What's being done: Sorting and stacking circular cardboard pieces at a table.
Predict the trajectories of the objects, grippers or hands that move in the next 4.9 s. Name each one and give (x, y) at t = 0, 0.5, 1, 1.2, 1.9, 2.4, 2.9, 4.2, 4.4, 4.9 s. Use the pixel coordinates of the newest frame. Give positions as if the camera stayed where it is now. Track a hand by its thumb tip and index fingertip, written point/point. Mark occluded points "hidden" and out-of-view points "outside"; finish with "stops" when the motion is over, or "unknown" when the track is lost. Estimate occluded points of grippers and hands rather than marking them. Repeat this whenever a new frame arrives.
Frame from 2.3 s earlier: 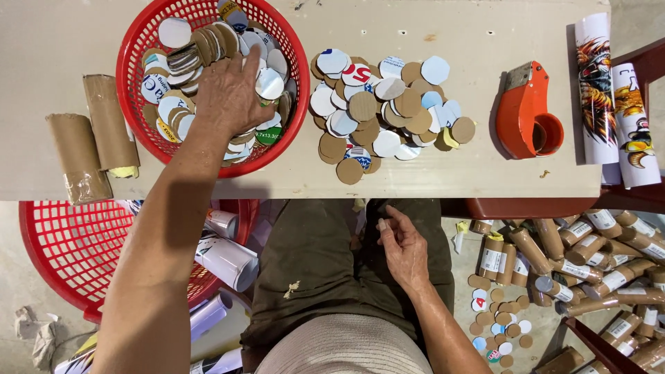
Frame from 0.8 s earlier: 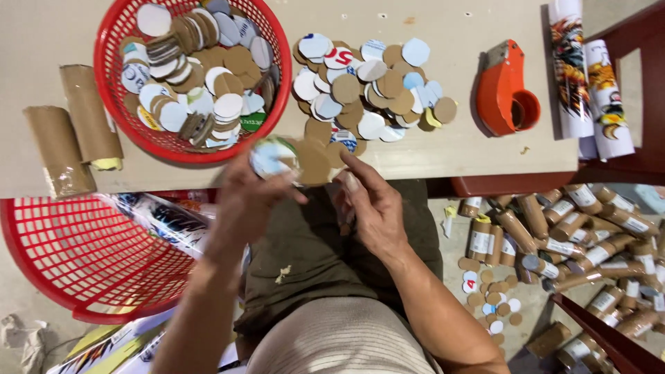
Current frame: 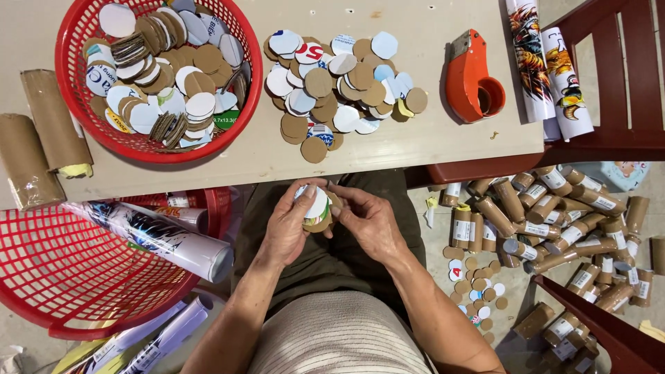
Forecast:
stack of cardboard discs: (315, 207) (322, 179) (340, 143) (351, 139) (349, 143) (337, 136) (342, 142) (332, 134) stops
green cardboard disc: hidden hidden hidden hidden hidden hidden hidden (356, 129) (359, 133) (401, 61)
green and yellow printed disc: hidden hidden hidden (362, 126) (360, 131) (344, 132) (353, 141) (389, 80) stops
pale blue cardboard disc: hidden hidden (352, 151) (362, 146) (357, 154) (401, 90) (411, 84) stops
brown cardboard disc: hidden hidden hidden hidden hidden hidden hidden hidden (336, 126) (349, 132)
left hand: (306, 187)/(325, 184) (319, 170)/(332, 163) (349, 143)/(344, 133) (344, 139)/(345, 131) (352, 138)/(353, 137) (346, 141)/(335, 125) (340, 132)/(344, 127) (334, 130)/(334, 121) (337, 130)/(326, 116) (339, 134)/(332, 121)
right hand: (336, 209)/(331, 190) (413, 116)/(407, 115) (347, 170)/(363, 151) (356, 161)/(362, 155) (361, 168)/(368, 173) (387, 120)/(379, 129) (354, 156)/(358, 145) (364, 140)/(362, 144) (356, 143)/(358, 148) (372, 117)/(366, 131)

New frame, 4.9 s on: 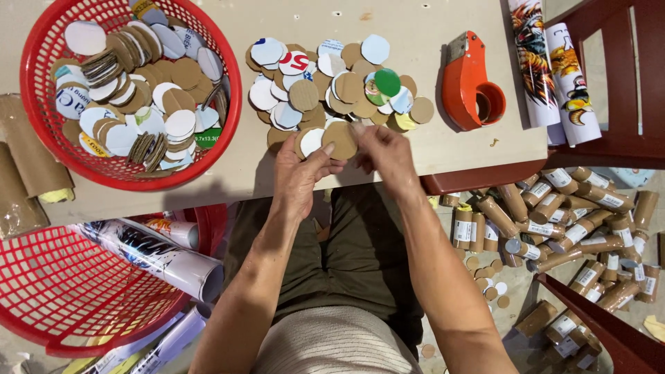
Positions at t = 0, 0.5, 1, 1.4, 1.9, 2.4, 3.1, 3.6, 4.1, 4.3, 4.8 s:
stack of cardboard discs: hidden hidden hidden hidden hidden hidden (219, 93) (190, 72) (299, 217) (311, 195) (309, 171)
white disc with blue lettering: hidden hidden hidden hidden hidden hidden hidden hidden (302, 226) (314, 196) (314, 168)
brown cardboard disc: (340, 140) (357, 133) (385, 59) (385, 59) hidden hidden hidden hidden hidden hidden hidden
brown cardboard disc: hidden (330, 146) (338, 145) (368, 106) (381, 36) stops
white cardboard disc: hidden hidden (311, 144) (323, 149) (369, 106) (373, 45) stops
left hand: (329, 142)/(323, 127) (324, 143)/(321, 132) (327, 146)/(322, 133) (321, 141)/(324, 131) (317, 142)/(330, 140) (298, 145)/(295, 157) (231, 106)/(210, 86) (199, 83)/(184, 56) (299, 217)/(305, 192) (305, 186)/(316, 179) (305, 158)/(312, 158)
right hand: (364, 122)/(358, 135) (367, 128)/(358, 154) (356, 131)/(350, 148) (382, 102)/(363, 118) (381, 108)/(377, 126) (365, 115)/(360, 124) (391, 162)/(400, 144) (379, 194)/(385, 175) (307, 195)/(310, 182) (323, 169)/(324, 174) (344, 104)/(341, 116)

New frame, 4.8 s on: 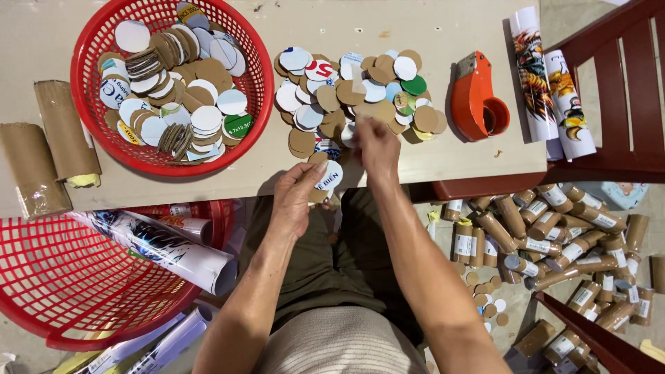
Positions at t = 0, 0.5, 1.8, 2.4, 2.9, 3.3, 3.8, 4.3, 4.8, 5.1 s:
stack of cardboard discs: (323, 178) (328, 169) (343, 165) (338, 169) (330, 175) (324, 168) (317, 160) hidden hidden hidden
thick stack of cardboard discs: (176, 139) (176, 139) (176, 139) (176, 139) (176, 139) (176, 139) (176, 139) (176, 139) (164, 131) (158, 127)
white disc with blue lettering: (328, 176) (366, 111) (368, 69) stops
dark green and white disc: hidden hidden hidden hidden hidden (325, 168) (360, 104) (355, 92) stops
left hand: (321, 165)/(327, 166) (318, 149)/(334, 158) (340, 144)/(349, 149) (339, 149)/(347, 154) (335, 147)/(341, 157) (318, 156)/(323, 142) (319, 168)/(307, 147) (317, 164)/(293, 128) (232, 153)/(190, 127) (186, 137)/(153, 117)
right hand: (360, 118)/(356, 129) (375, 112)/(369, 132) (386, 114)/(375, 125) (376, 121)/(373, 138) (351, 157)/(349, 163) (370, 119)/(360, 129) (365, 119)/(360, 132) (359, 181)/(360, 174) (354, 191)/(351, 185) (352, 188)/(351, 182)

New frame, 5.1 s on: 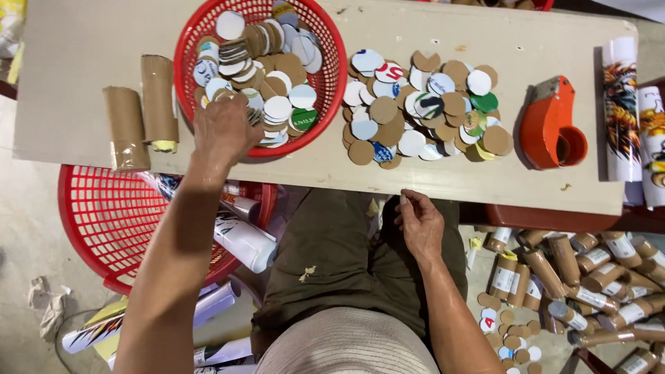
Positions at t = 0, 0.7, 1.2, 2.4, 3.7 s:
thick stack of cardboard discs: (247, 112) (296, 177) (322, 243) (337, 216) (334, 221)
left hand: (265, 125)/(241, 104) (292, 182)/(292, 144) (314, 216)/(326, 215) (335, 194)/(350, 186) (327, 217)/(350, 196)
right hand: (404, 200)/(403, 193) (381, 202)/(379, 183) (327, 199)/(333, 165) (354, 219)/(353, 200) (371, 205)/(364, 193)

